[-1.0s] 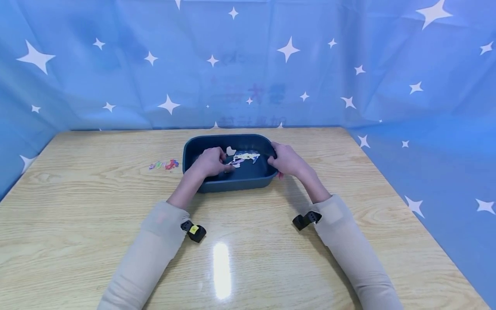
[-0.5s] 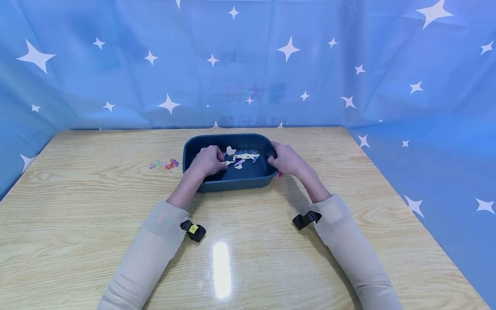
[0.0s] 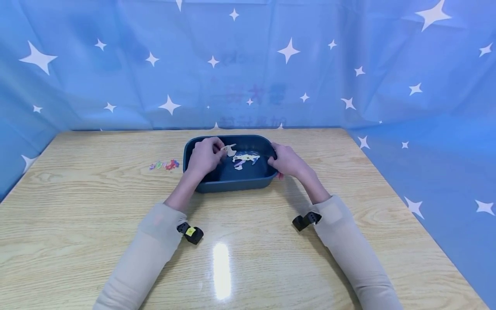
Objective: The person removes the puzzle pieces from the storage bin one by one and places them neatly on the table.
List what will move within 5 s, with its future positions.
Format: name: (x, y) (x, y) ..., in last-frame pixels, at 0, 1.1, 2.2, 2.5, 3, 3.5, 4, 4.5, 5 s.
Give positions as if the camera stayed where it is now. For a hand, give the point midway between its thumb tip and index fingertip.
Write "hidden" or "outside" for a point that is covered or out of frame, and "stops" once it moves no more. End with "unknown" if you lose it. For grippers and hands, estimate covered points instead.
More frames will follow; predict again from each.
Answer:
small cream pony puzzle piece: (229, 147) (185, 140) (142, 165) stops
left hand: (232, 151) (187, 136) (146, 159) (146, 161) (145, 161) (152, 148) (183, 137) (219, 143) (243, 155)

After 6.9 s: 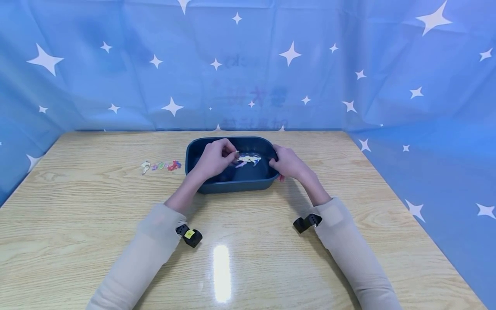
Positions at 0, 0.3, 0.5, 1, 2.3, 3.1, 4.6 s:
tiny pale green puzzle piece: (236, 155) (228, 149) (220, 146) (197, 142) (138, 170) stops
left hand: (243, 154) (233, 149) (225, 147) (203, 144) (142, 168) (142, 162) (226, 147)

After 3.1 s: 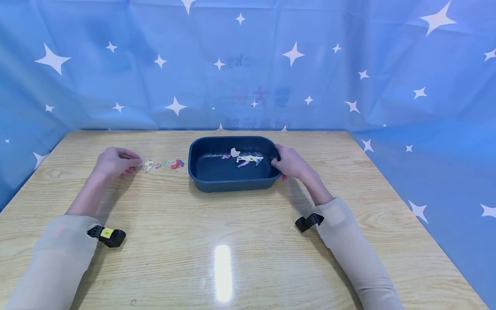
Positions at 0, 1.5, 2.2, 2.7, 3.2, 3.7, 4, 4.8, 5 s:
small pink and purple puzzle piece: (226, 157) (226, 157) (226, 158) (226, 158) (231, 150) (216, 141) (192, 141) (181, 164) (181, 172)
left hand: (145, 161) (229, 146) (232, 159) (234, 161) (238, 148) (222, 140) (198, 141) (183, 167) (184, 175)

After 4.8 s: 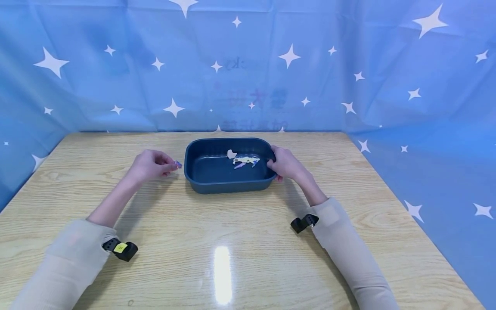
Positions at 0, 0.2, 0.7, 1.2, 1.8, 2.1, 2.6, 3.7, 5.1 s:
small pink and purple puzzle piece: (178, 165) (179, 173) (177, 177) stops
long curved purple puzzle piece: (239, 164) (239, 164) (239, 164) (239, 164) (239, 164) (239, 164) (239, 165) (241, 171) (200, 138)
left hand: (181, 168) (181, 176) (180, 176) (195, 153) (229, 154) (239, 156) (245, 161) (241, 173) (208, 149)

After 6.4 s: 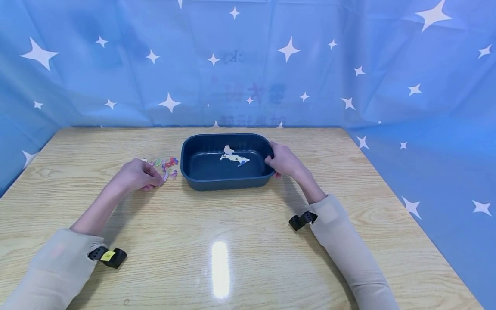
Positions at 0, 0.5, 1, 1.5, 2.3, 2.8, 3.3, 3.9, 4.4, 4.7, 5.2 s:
large cream and blue puzzle piece: (235, 158) (235, 158) (235, 158) (235, 158) (239, 160) (239, 159) (237, 166) (239, 168) (238, 152) (227, 146) (187, 146)
left hand: (167, 184) (167, 175) (180, 149) (206, 143) (242, 153) (243, 158) (240, 162) (240, 168) (242, 153) (229, 148) (190, 148)

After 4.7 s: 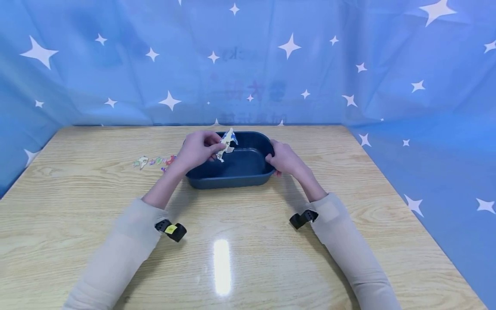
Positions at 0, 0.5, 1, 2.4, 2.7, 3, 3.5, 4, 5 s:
large cream and blue puzzle piece: (226, 144) (187, 144) (157, 163) (145, 184) stops
left hand: (229, 146) (190, 146) (159, 166) (148, 172) (165, 157) (184, 147) (219, 146) (237, 146) (238, 157)

